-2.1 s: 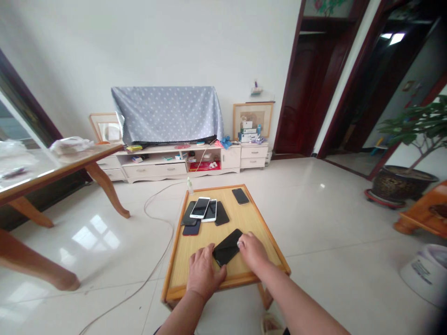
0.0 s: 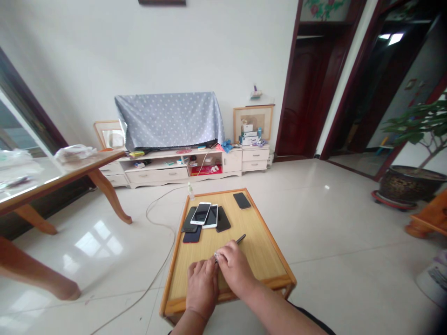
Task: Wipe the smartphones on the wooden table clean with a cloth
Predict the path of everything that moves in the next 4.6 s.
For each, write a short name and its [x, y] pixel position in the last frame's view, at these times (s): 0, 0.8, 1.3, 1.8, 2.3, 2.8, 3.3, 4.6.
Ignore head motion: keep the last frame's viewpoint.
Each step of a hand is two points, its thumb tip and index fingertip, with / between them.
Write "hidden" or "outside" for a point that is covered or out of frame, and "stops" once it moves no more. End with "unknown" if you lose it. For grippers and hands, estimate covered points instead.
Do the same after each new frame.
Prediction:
small white wiping cloth: [217, 257] [235, 241] [232, 245] [240, 241] [246, 240] [245, 244] [249, 249] [243, 245]
left hand: [214, 269]/[217, 263] [213, 268]/[217, 261] [214, 269]/[218, 262] [216, 269]/[218, 262] [216, 268]/[219, 261] [217, 270]/[221, 263] [224, 278]/[228, 267] [224, 280]/[225, 265]
right hand: [222, 254]/[218, 257] [239, 240]/[235, 244] [236, 245]/[233, 250] [242, 240]/[240, 244] [248, 236]/[246, 241] [245, 239]/[245, 244] [251, 247]/[251, 249] [247, 243]/[246, 245]

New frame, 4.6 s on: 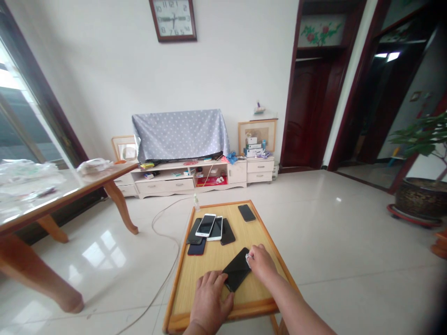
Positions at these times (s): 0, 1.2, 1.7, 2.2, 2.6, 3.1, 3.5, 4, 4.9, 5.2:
black smartphone: [237, 270] [234, 275] [230, 278] [234, 278] [233, 278] [241, 274] [236, 277] [241, 271] [237, 274] [237, 276]
small white wiping cloth: [249, 259] [243, 251] [230, 264] [232, 268] [236, 268] [224, 277] [236, 270] [223, 276] [236, 266] [249, 256]
left hand: [229, 296]/[230, 279] [223, 292]/[222, 275] [222, 294]/[221, 275] [222, 295]/[223, 276] [223, 291]/[221, 272] [222, 294]/[223, 279] [223, 288]/[224, 283] [223, 289]/[225, 287] [223, 287]/[224, 283] [225, 287]/[225, 282]
right hand: [252, 258]/[251, 259] [245, 247]/[244, 251] [236, 262]/[232, 268] [235, 266]/[233, 271] [237, 264]/[235, 268] [228, 275]/[225, 279] [239, 265]/[238, 270] [226, 273]/[225, 278] [239, 264]/[238, 268] [251, 254]/[250, 260]

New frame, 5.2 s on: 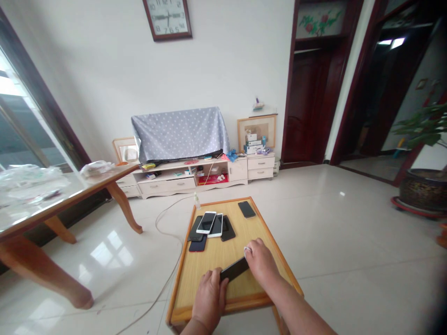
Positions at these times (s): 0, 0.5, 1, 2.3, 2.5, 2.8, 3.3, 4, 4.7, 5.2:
small white wiping cloth: [247, 250] [245, 252] [256, 251] [254, 262] [253, 262] [252, 263] [249, 263] [248, 264] [240, 266] [244, 263]
left hand: [224, 280]/[224, 276] [225, 280]/[224, 274] [226, 280]/[224, 274] [227, 283]/[219, 261] [229, 287]/[221, 262] [230, 290]/[224, 267] [230, 290]/[226, 270] [231, 290]/[227, 271] [233, 287]/[226, 269] [228, 289]/[225, 273]
right hand: [249, 249]/[248, 254] [246, 249]/[246, 255] [255, 244]/[255, 251] [249, 251]/[252, 257] [248, 252]/[251, 258] [247, 254]/[251, 260] [248, 255]/[250, 261] [250, 255]/[250, 257] [247, 262]/[242, 260] [249, 258]/[247, 259]

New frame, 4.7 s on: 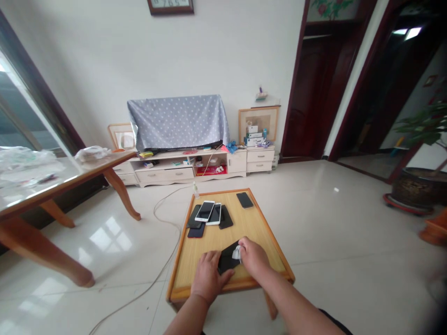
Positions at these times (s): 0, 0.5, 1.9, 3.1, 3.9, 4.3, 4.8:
small white wiping cloth: [237, 252] [241, 250] [235, 247] [223, 256] [226, 259] [235, 253] [230, 254]
left hand: [230, 271]/[223, 255] [225, 272]/[222, 258] [223, 276]/[220, 260] [215, 276]/[216, 261] [215, 279]/[215, 261] stops
right hand: [243, 249]/[240, 247] [246, 246]/[244, 246] [239, 249]/[236, 255] [220, 269]/[218, 260] [221, 272]/[221, 263] [230, 263]/[230, 257] [226, 264]/[224, 260]

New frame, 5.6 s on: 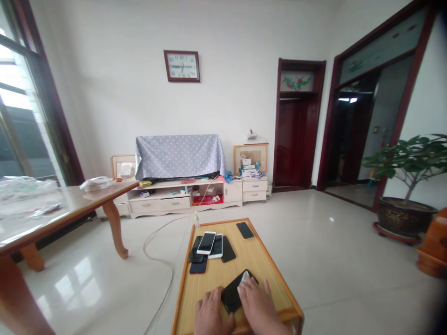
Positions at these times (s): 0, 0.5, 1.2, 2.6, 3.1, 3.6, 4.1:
small white wiping cloth: [244, 279] [235, 286] [228, 283] [239, 280] [245, 280] [250, 282] [254, 281]
right hand: [240, 289]/[238, 286] [230, 300]/[228, 295] [231, 291]/[223, 290] [245, 299]/[234, 287] [251, 302]/[240, 287] [256, 303]/[247, 287] [258, 303]/[251, 286]

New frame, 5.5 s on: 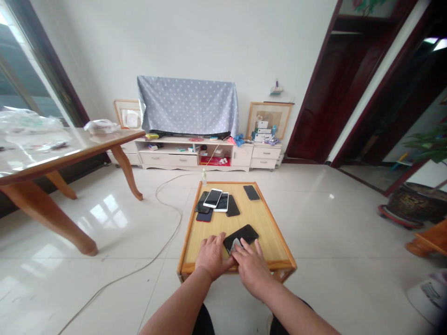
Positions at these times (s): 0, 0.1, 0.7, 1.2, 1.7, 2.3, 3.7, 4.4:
small white wiping cloth: [235, 246] [235, 245] [230, 239] [234, 234] [244, 228] [242, 243] [246, 239] [238, 245]
right hand: [241, 262]/[230, 252] [239, 262]/[229, 252] [234, 255]/[224, 245] [240, 248]/[230, 236] [240, 239]/[237, 231] [245, 249]/[239, 248] [242, 251]/[241, 240] [239, 257]/[236, 244]

